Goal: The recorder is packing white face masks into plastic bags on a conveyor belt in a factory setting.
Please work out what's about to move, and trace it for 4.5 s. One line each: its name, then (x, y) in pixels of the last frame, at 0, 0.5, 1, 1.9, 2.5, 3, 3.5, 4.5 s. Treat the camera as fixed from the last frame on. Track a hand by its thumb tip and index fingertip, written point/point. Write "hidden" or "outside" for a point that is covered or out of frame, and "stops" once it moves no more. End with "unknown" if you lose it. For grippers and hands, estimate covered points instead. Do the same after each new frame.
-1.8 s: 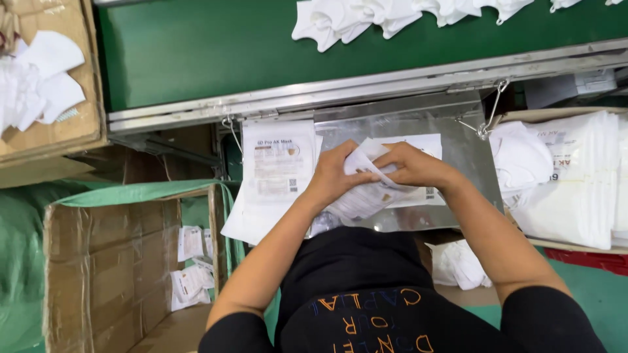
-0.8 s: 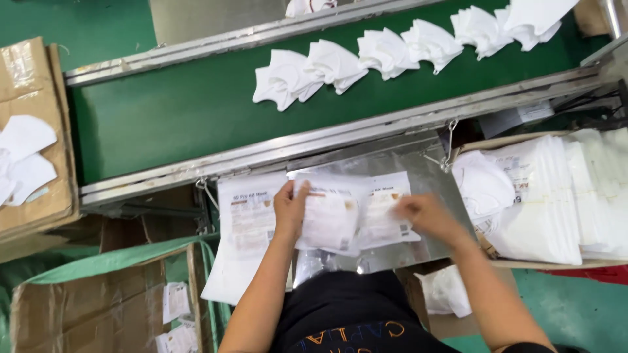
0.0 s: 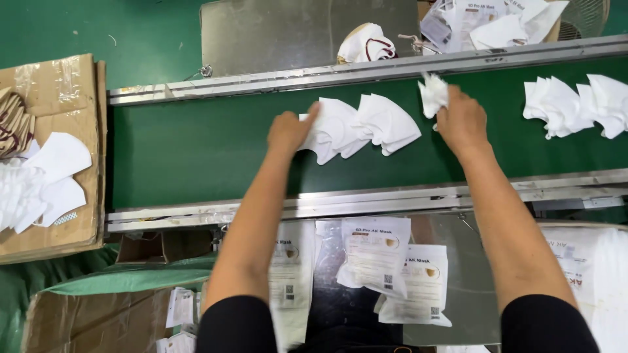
printed plastic mask bag: (375, 255) (375, 255) (375, 255) (379, 263) (368, 244) (384, 235) stops
stack of white masks: (336, 128) (340, 135) (358, 175) (419, 208) (457, 332) outside (357, 337) (402, 253)
printed plastic mask bag: (291, 265) (291, 265) (291, 265) (291, 265) (291, 265) (291, 265) (291, 265) (315, 286)
left hand: (318, 111)/(293, 121) (341, 114)/(333, 118) (360, 186)/(352, 129) (379, 328)/(398, 272) (441, 340)/(462, 288) (377, 337)/(365, 282) (347, 311)/(351, 281) (305, 256)/(308, 254)
right hand: (433, 112)/(438, 95) (375, 147)/(386, 117) (351, 188)/(366, 116) (416, 150)/(415, 143) (433, 226)/(444, 216) (376, 308)/(386, 290) (351, 321)/(357, 279) (391, 244)/(402, 213)

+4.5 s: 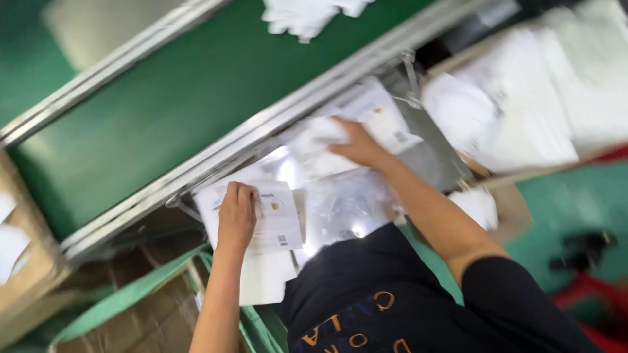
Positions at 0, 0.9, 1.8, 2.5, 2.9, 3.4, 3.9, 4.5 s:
stack of white masks: (319, 145) (349, 169) (282, 173) hidden hidden hidden hidden hidden
printed plastic mask bag: (267, 214) (273, 201) (285, 215) (309, 209) (315, 212) (315, 218) (337, 173) (347, 152)
left hand: (253, 195)/(253, 192) (283, 193)/(281, 187) (289, 201)/(265, 179) (311, 204)/(301, 189) (299, 192)/(295, 191) (311, 190)/(303, 192) (310, 144)/(308, 150) (195, 93)/(193, 92)
right hand: (326, 152)/(324, 121) (310, 159)/(292, 134) (305, 189)/(286, 172) (323, 202)/(309, 197) (300, 200)/(300, 187) (313, 204)/(312, 188) (366, 154)/(365, 151) (346, 7)/outside

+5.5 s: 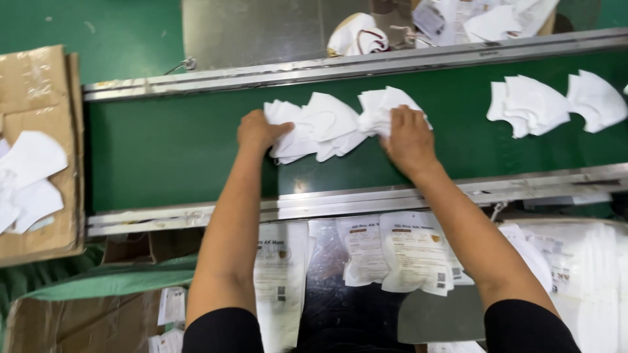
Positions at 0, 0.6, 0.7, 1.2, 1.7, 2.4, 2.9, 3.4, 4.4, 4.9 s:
stack of white masks: (309, 129) (307, 137) (311, 142) (342, 164) (332, 173) (353, 200) (340, 311) (332, 325) (344, 275) (363, 267)
printed plastic mask bag: (280, 267) (280, 267) (280, 267) (280, 267) (280, 267) (280, 267) (280, 267) (280, 267) (322, 327) (336, 310)
left hand: (289, 128)/(261, 124) (295, 124)/(295, 132) (309, 133)/(305, 128) (339, 175)/(332, 132) (336, 190)/(330, 136) (284, 229)/(269, 212) (302, 294)/(297, 252) (328, 312)/(327, 282) (327, 299)/(321, 288) (333, 311)/(327, 294)
right hand: (387, 132)/(397, 109) (326, 160)/(332, 122) (327, 186)/(329, 133) (332, 172)/(342, 116) (326, 186)/(340, 120) (362, 159)/(366, 147) (329, 277)/(338, 261) (330, 336)/(335, 287) (334, 282)/(329, 237) (362, 254)/(365, 228)

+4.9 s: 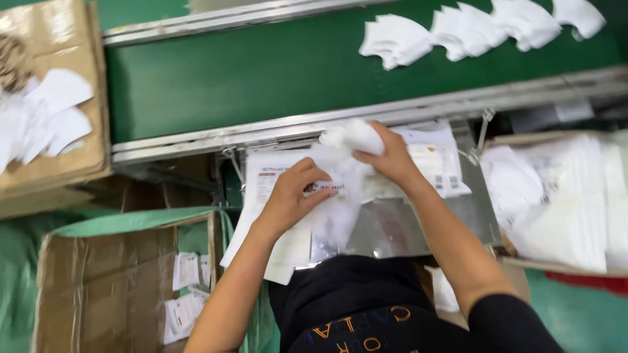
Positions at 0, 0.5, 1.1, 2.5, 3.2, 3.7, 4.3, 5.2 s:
stack of white masks: (353, 142) (343, 143) (331, 141) hidden hidden hidden hidden hidden
printed plastic mask bag: (334, 196) (312, 204) (310, 196) (349, 197) (352, 198) (352, 160) (338, 176) (338, 176)
small bunch of white masks: (510, 181) (510, 181) (510, 181) (510, 181) (510, 181) (505, 173) (513, 183) (383, 145)
left hand: (331, 194)/(325, 178) (332, 192)/(332, 183) (336, 180)/(337, 174) (352, 191)/(344, 181) (334, 166)/(333, 168) (333, 148)/(308, 132) (386, 154)/(386, 136) (373, 133)/(366, 124)
right hand: (356, 154)/(357, 130) (347, 157)/(333, 137) (334, 147)/(321, 123) (367, 199)/(352, 187) (382, 209)/(389, 210) (500, 187)/(523, 181) (530, 193)/(542, 169) (397, 138)/(403, 122)

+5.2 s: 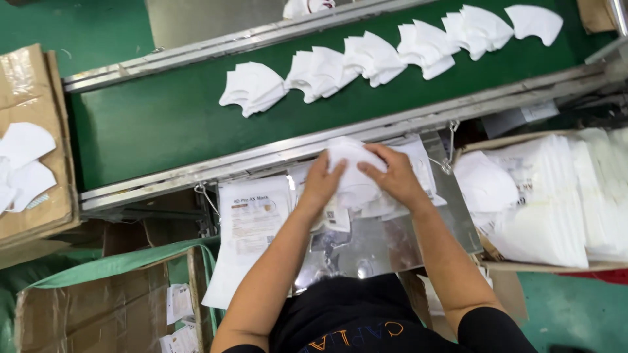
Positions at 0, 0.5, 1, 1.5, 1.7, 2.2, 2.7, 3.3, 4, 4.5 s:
small bunch of white masks: (353, 169) (256, 102) hidden hidden hidden hidden hidden hidden hidden hidden
stack of white masks: (253, 88) (258, 111) (263, 108) (291, 98) (294, 112) (327, 68) (280, 123) (279, 122) (289, 151) (304, 193)
printed plastic mask bag: (255, 221) (255, 221) (255, 221) (255, 221) (255, 221) (255, 221) (255, 221) (255, 221) (251, 242) (267, 239)
left hand: (342, 159)/(335, 149) (246, 92)/(229, 88) (259, 96)/(231, 93) (298, 120)/(274, 76) (298, 138)/(282, 89) (237, 113)/(218, 97) (271, 130)/(240, 72) (275, 141)/(262, 99) (243, 207)/(239, 207) (284, 227)/(279, 213)
right hand: (365, 162)/(369, 146) (360, 81)/(360, 55) (304, 80)/(311, 68) (289, 127)/(292, 57) (285, 133)/(282, 71) (292, 82)/(299, 75) (264, 109)/(265, 89) (262, 135)/(268, 94) (292, 147)/(282, 128) (299, 190)/(290, 171)

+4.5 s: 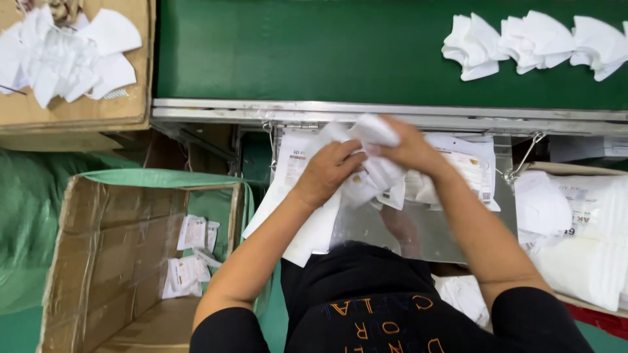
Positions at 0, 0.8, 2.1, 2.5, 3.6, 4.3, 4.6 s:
printed plastic mask bag: (463, 172) (463, 172) (463, 172) (463, 172) (460, 163) (395, 134) (177, 182)
stack of white masks: (378, 147) (429, 165) (372, 151) hidden hidden hidden hidden
printed plastic mask bag: (345, 172) (339, 134) (358, 184) (371, 175) (393, 152) (324, 143) (114, 237)
left hand: (356, 169)/(359, 153) (363, 164)/(363, 153) (368, 166)/(356, 141) (382, 173)/(374, 163) (386, 149)/(362, 136) (306, 164)/(313, 151) (128, 281)/(139, 262)
right hand: (377, 142)/(373, 121) (420, 161)/(405, 144) (388, 166)/(379, 152) (395, 183)/(378, 172) (480, 163)/(503, 153) (408, 156)/(424, 106) (226, 200)/(223, 137)

